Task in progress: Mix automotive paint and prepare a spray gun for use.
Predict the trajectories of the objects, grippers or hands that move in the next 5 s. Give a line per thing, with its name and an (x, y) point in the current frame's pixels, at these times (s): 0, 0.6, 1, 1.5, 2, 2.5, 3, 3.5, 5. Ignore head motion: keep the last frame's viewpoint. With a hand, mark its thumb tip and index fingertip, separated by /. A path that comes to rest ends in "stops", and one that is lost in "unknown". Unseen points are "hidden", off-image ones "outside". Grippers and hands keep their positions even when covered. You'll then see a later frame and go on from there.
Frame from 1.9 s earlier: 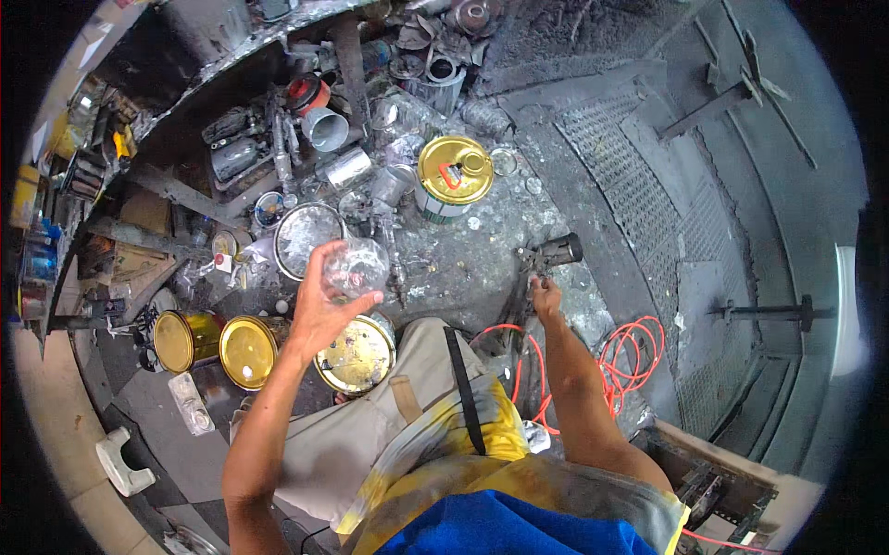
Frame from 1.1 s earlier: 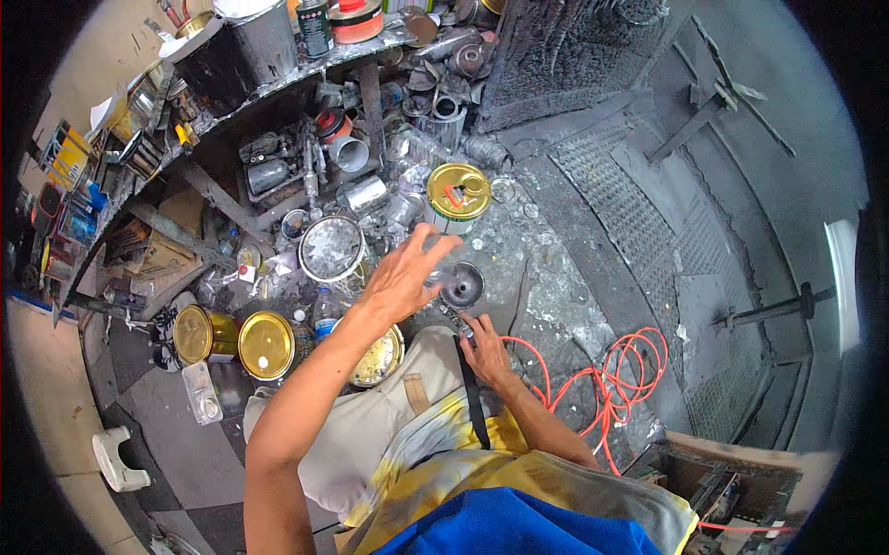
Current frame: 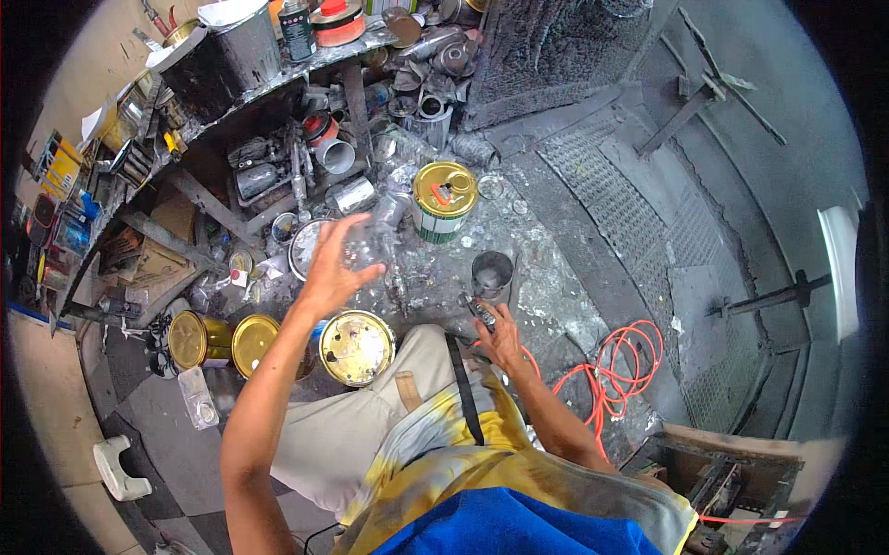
clear plastic cup: (368, 246) (335, 255) (360, 283) hidden hidden hidden hidden hidden hidden
metal spray gun with cup: (486, 283) (527, 285) (617, 257) (626, 269) (581, 272) (570, 284) (577, 289) (576, 286) (623, 278)
left hand: (380, 273)/(369, 217) (356, 279)/(334, 232) (373, 306)/(351, 262) (362, 380)/(367, 318) (537, 277)/(509, 241) (578, 294)/(539, 299) (588, 299)/(550, 292) (584, 293)/(548, 287) (590, 307)/(573, 275)
right hand: (478, 322)/(481, 303) (510, 320)/(515, 299) (579, 273)/(596, 257) (588, 281)/(606, 267) (545, 299)/(559, 277) (556, 313)/(547, 323) (564, 318)/(559, 320) (566, 309)/(561, 313) (581, 288)/(588, 280)

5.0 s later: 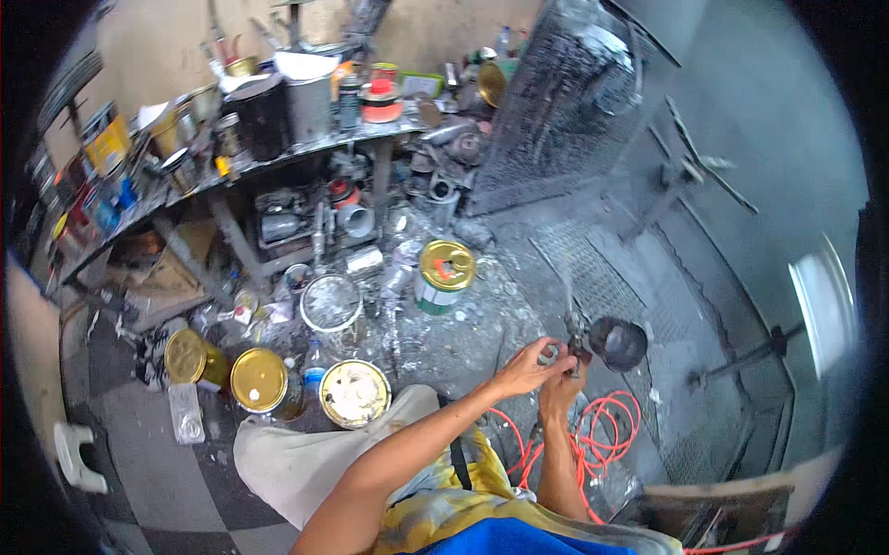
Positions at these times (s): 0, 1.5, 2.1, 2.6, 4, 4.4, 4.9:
metal spray gun with cup: (600, 343) (622, 338) (660, 306) (717, 172) (597, 269) (604, 295) (633, 298)
orange air hose: (604, 429) (604, 429) (604, 429) (552, 450) (571, 424) stops
left hand: (571, 367)/(557, 343) (551, 357)/(562, 365) (567, 343)/(576, 340) (515, 310)/(519, 302) (402, 342)/(405, 342) (385, 326)/(385, 324) (389, 403)/(369, 355)
right hand: (564, 352)/(569, 346) (579, 340)/(572, 348) (618, 305)/(595, 310) (686, 161)/(671, 168) (564, 289)/(577, 287) (571, 306)/(572, 309) (602, 300)/(605, 305)

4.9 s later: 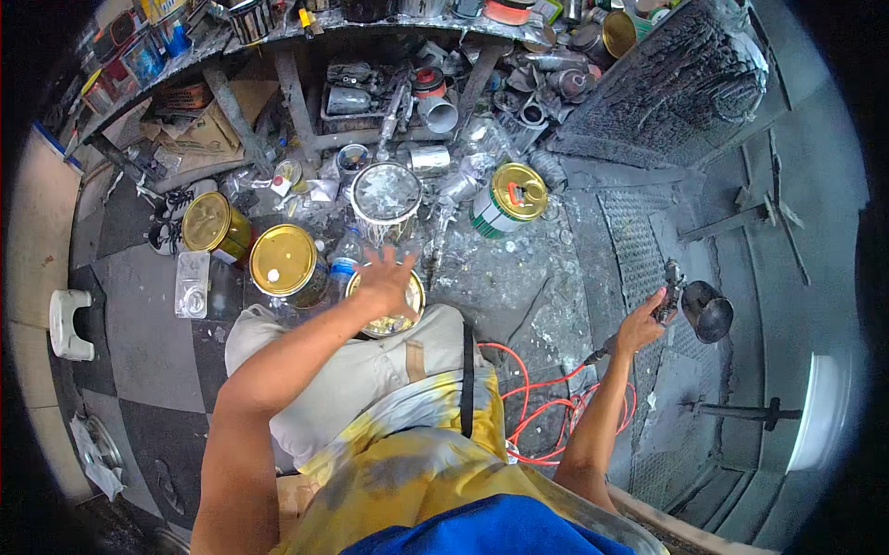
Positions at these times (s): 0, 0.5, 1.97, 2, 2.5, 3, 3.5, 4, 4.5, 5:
metal spray gun with cup: (692, 304) (625, 293) (533, 278) stops
paint-stained gold lid with white underside: (386, 302) (386, 302) (386, 302) (386, 302) (388, 289) (387, 286) (385, 295) (396, 299) (407, 281) (398, 271)
left hand: (419, 318)/(412, 259) (397, 327)/(406, 276) (431, 250)/(429, 227) (421, 251)/(417, 228) (422, 323)/(366, 262) (417, 324)/(380, 256) (421, 327)/(365, 271) (419, 338)/(383, 268) (427, 323)/(387, 249) (431, 301)/(366, 248)
right hand: (662, 291)/(660, 296) (594, 295)/(593, 301) (529, 328)/(538, 331) (530, 331)/(539, 333) (395, 264)/(395, 253) (392, 266)/(391, 255) (372, 261)/(384, 249) (390, 259)/(405, 251) (401, 235)/(418, 229) (399, 227)/(409, 231)

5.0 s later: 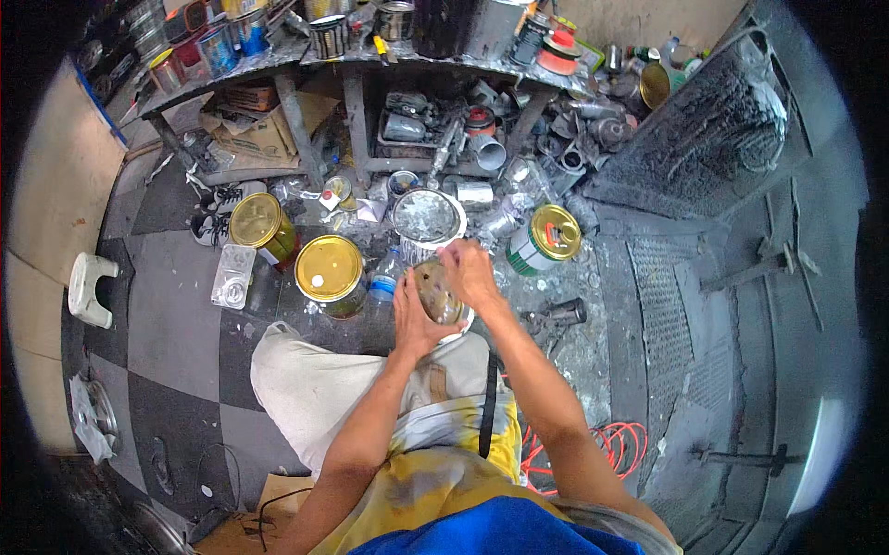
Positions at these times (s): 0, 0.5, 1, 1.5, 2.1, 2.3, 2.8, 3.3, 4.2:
paint-stained gold lid with white underside: (436, 293) (389, 264) (390, 228) (420, 227) (430, 221) stops
clear plastic cup: hidden hidden hidden hidden hidden hidden hidden (502, 252) (491, 233)
left hand: (463, 325)/(407, 269) (400, 272)/(378, 260) (343, 224)/(385, 213) (382, 217)/(391, 231) (367, 245)/(365, 238) (367, 247)/(371, 234) (395, 251)/(396, 241) (498, 249)/(478, 246) (490, 220)/(480, 219)
right hand: (442, 252)/(449, 257) (502, 335)/(501, 348) (481, 357)/(488, 354) (481, 356)/(488, 352) (472, 344)/(485, 348) (483, 347)/(494, 353) (496, 295)/(500, 291) (513, 278)/(517, 271) (543, 230)/(551, 230)

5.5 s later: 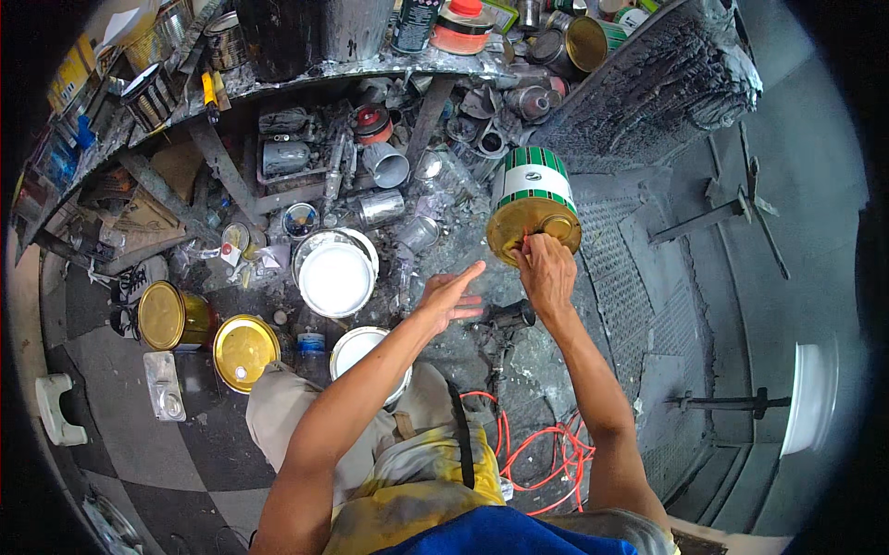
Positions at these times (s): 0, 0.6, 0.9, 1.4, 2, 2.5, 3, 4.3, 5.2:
green and white thinner can with gold top: (533, 203) (547, 182) (552, 181) (558, 187) (513, 238) (471, 265) (454, 289) stops
clear plastic cup: (460, 286) (463, 288) (463, 289) (468, 290) (445, 281) (329, 238) (245, 254) (220, 260) (235, 264)
left hand: (484, 266)/(471, 280) (482, 267)/(477, 277) (479, 268)/(474, 276) (480, 274)/(473, 284) (446, 280)/(440, 284) (315, 245)/(324, 248) (218, 261)/(249, 260) (197, 265)/(227, 267) (217, 265)/(235, 270)
right hand: (519, 253)/(531, 250) (529, 242)/(543, 246) (534, 239)/(548, 244) (540, 242)/(555, 247) (497, 250)/(518, 249) (472, 255)/(485, 252) (311, 152)/(324, 133) (431, 282)/(433, 262) (491, 395)/(491, 393)

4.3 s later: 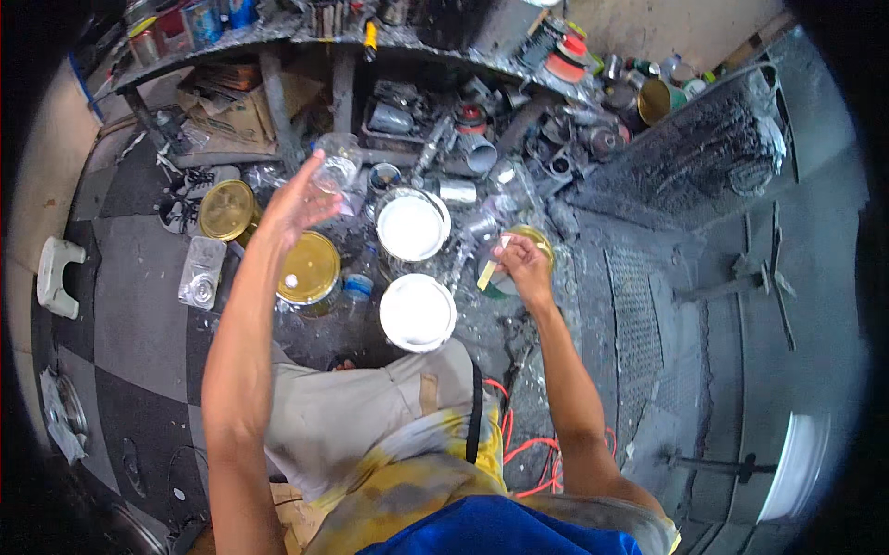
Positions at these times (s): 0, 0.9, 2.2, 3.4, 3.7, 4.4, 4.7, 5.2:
clear plastic cup: (335, 162) (339, 176) (358, 213) (365, 223) (366, 222) (370, 230) (379, 251) (398, 278)
flat stirring stick: (492, 264) hidden (478, 333) (426, 304) (430, 301) (432, 299) (423, 319) (455, 292)
left hand: (321, 152)/(330, 176) (331, 165)/(331, 185) (350, 213)/(343, 202) (366, 218)/(358, 220) (367, 214)/(362, 218) (371, 221)/(365, 225) (382, 245)/(372, 247) (403, 276)/(391, 271)
right hand: (498, 252)/(502, 239) (507, 389)/(507, 388) (492, 327)/(497, 325) (432, 304)/(433, 305) (436, 302)/(435, 302) (436, 303)/(433, 303) (440, 314)/(439, 311) (484, 292)/(482, 288)

